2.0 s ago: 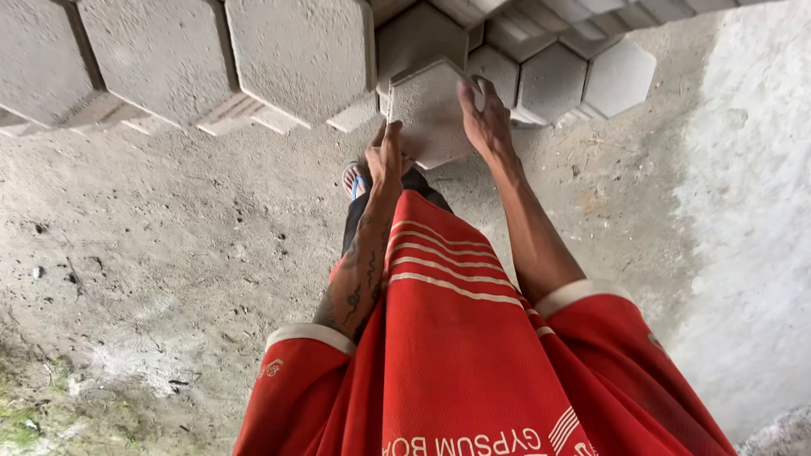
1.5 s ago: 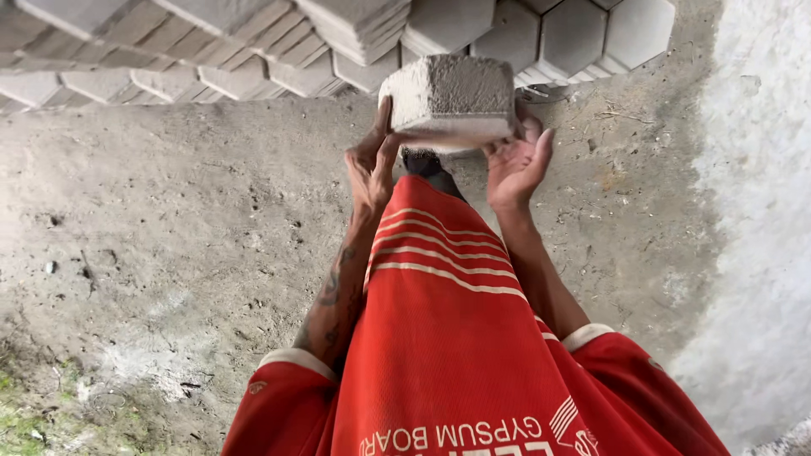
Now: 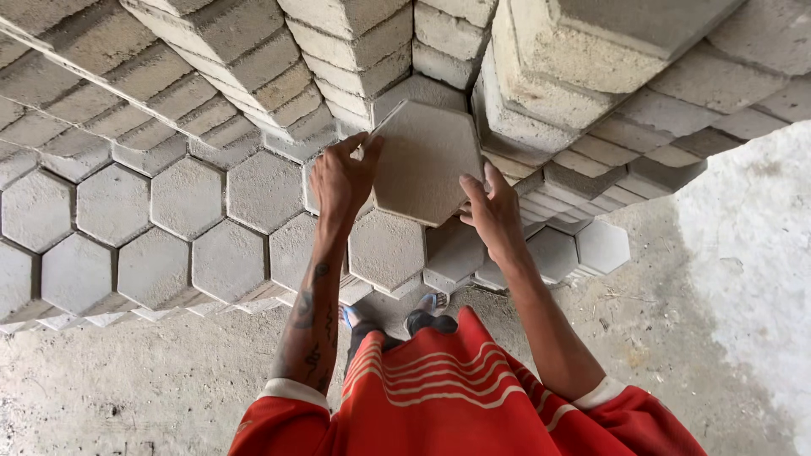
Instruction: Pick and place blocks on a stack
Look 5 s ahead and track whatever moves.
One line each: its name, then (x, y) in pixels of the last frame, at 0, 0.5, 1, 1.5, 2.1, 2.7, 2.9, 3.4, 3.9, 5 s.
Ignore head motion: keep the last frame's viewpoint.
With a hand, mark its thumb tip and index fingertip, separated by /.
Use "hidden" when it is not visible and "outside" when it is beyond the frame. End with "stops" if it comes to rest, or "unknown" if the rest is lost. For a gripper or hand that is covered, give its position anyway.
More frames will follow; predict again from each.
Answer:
gray hexagonal paving block: (424, 162) (421, 142) (425, 104) (426, 93) (416, 97) (414, 100) (416, 103) (417, 103) (415, 103) (407, 129)
left hand: (379, 138)/(367, 135) (401, 198)/(365, 144) (400, 158)/(369, 107) (377, 125)/(364, 91) (375, 111)/(367, 97) (371, 109)/(362, 93) (374, 111)/(364, 93) (382, 102)/(370, 86) (386, 121)/(358, 98) (342, 132)/(339, 107)
right hand: (463, 173)/(487, 161) (414, 200)/(472, 166) (420, 165)/(470, 137) (418, 157)/(474, 132) (408, 156)/(461, 132) (417, 159)/(464, 139) (428, 164)/(466, 145) (435, 168)/(459, 150) (434, 157)/(461, 143) (434, 159)/(467, 153)

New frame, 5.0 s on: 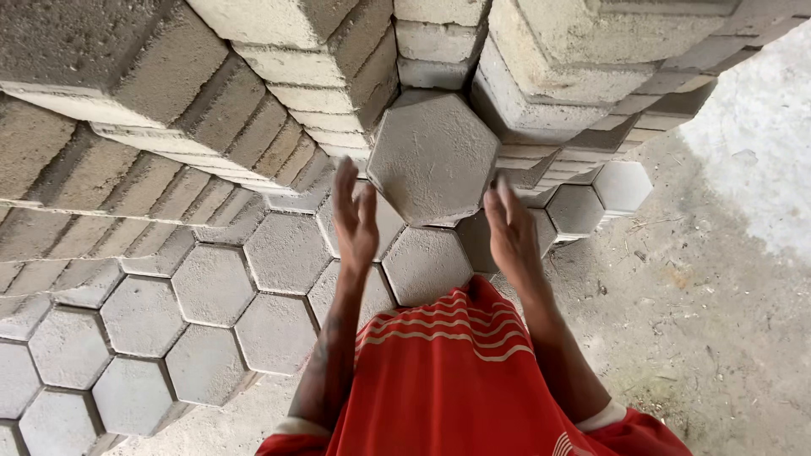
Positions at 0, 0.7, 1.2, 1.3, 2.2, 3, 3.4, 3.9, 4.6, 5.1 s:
gray hexagonal paving block: (433, 158) (432, 158) (433, 157) (431, 146) (431, 114) (428, 110) (429, 116) (443, 134) stops
left hand: (367, 183)/(350, 156) (390, 199)/(369, 163) (413, 222)/(379, 187) (412, 213)/(380, 179) (394, 161)/(373, 136) (401, 167)/(369, 127) (402, 169)/(367, 130) (411, 219)/(389, 189) (457, 336)/(451, 319) (468, 423)/(469, 409)
right hand: (479, 184)/(500, 160) (475, 197)/(496, 166) (437, 221)/(508, 161) (436, 210)/(508, 153) (437, 194)/(486, 148) (450, 192)/(484, 152) (449, 190)/(485, 152) (482, 214)/(489, 179) (513, 319)/(504, 307) (532, 420)/(525, 398)

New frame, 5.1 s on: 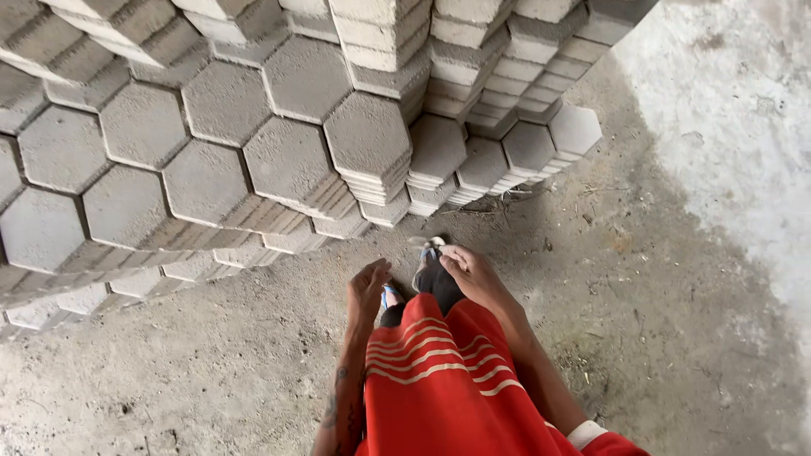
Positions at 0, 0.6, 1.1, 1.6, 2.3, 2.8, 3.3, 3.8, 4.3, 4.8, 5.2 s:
gray hexagonal paving block: (435, 147) (435, 147) (435, 147) (438, 164) (460, 187) (432, 121) outside outside outside outside outside
left hand: (383, 266)/(388, 261) (434, 202)/(435, 200) (443, 184)/(438, 181) (431, 191)/(418, 195) (449, 208)/(428, 206) (395, 141)/(382, 121) outside (357, 4)/outside outside outside outside
right hand: (440, 254)/(440, 247) (484, 194)/(478, 192) (451, 130)/(456, 133) (460, 143)/(465, 126) (490, 166)/(486, 161) (490, 128)/(487, 112) outside outside outside outside outside

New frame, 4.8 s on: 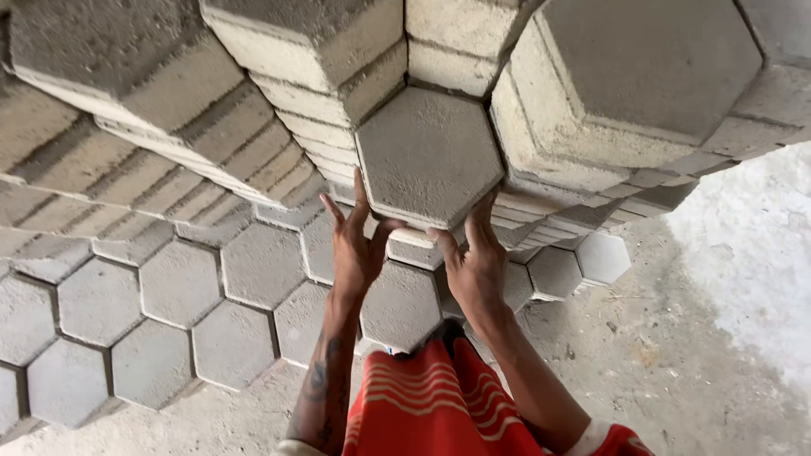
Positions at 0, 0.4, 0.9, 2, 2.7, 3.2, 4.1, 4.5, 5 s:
gray hexagonal paving block: (458, 295) (458, 295) (458, 295) (458, 295) (458, 295) (458, 295) (461, 308) (466, 328) (490, 379)
left hand: (409, 228)/(356, 172) (410, 228)/(359, 180) (409, 220)/(364, 177) (389, 299)/(385, 277) (453, 389)/(450, 376) (461, 357)/(461, 353) (436, 327)/(435, 327) (437, 348)/(435, 341) (455, 397)/(453, 389)
right hand: (428, 230)/(474, 192) (445, 238)/(489, 195) (452, 241)/(482, 195) (467, 298)/(467, 265) (526, 369)/(514, 354) (480, 292)/(490, 282) (470, 282)/(473, 286) (501, 320)/(495, 330) (541, 372)/(524, 358)

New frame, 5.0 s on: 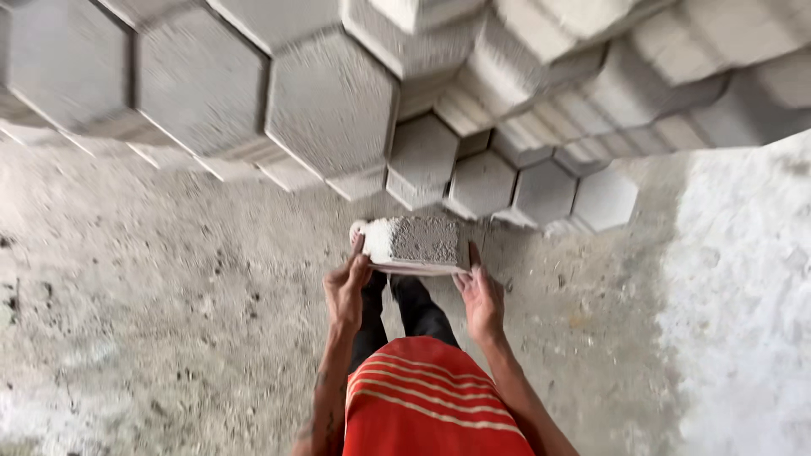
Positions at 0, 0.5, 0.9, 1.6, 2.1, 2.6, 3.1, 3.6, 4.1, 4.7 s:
gray hexagonal paving block: (416, 244) (424, 110) outside hidden hidden outside outside outside outside outside
left hand: (365, 255)/(368, 248) (287, 119)/(272, 52) unknown
right hand: (482, 275)/(470, 255) (530, 253)/(572, 135) unknown

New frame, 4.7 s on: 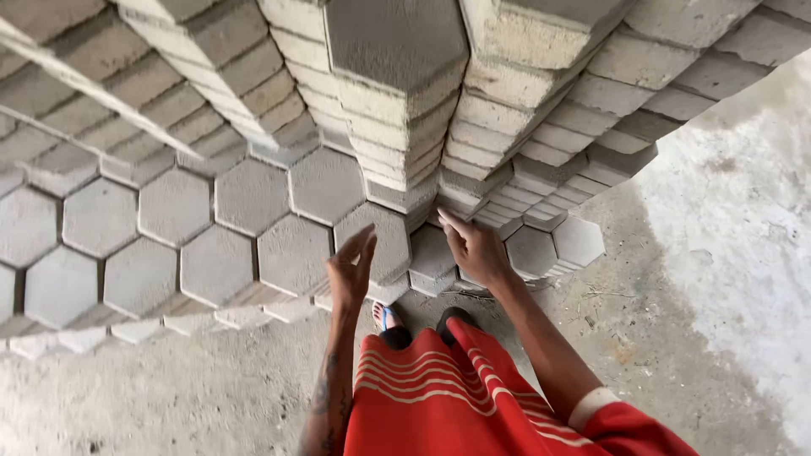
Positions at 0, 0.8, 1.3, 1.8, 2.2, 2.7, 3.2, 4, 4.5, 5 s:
gray hexagonal paving block: (432, 252) (432, 252) (432, 252) (428, 269) (427, 275) (443, 306) (454, 263) (397, 47) (397, 6) outside
left hand: (377, 239)/(373, 225) (438, 330)/(440, 328) (412, 305)/(414, 307) (419, 292)/(412, 296) (419, 287)/(407, 284) (397, 352)/(398, 334) (402, 295)/(379, 268) (317, 50)/(317, 45) (306, 69)/(320, 12) outside
right hand: (448, 225)/(436, 204) (472, 295)/(477, 286) (450, 252)/(449, 260) (447, 262)/(455, 251) (437, 258)/(450, 261) (501, 300)/(482, 292) (518, 269)/(509, 228) (467, 97)/(499, 62) (477, 73)/(480, 38) outside

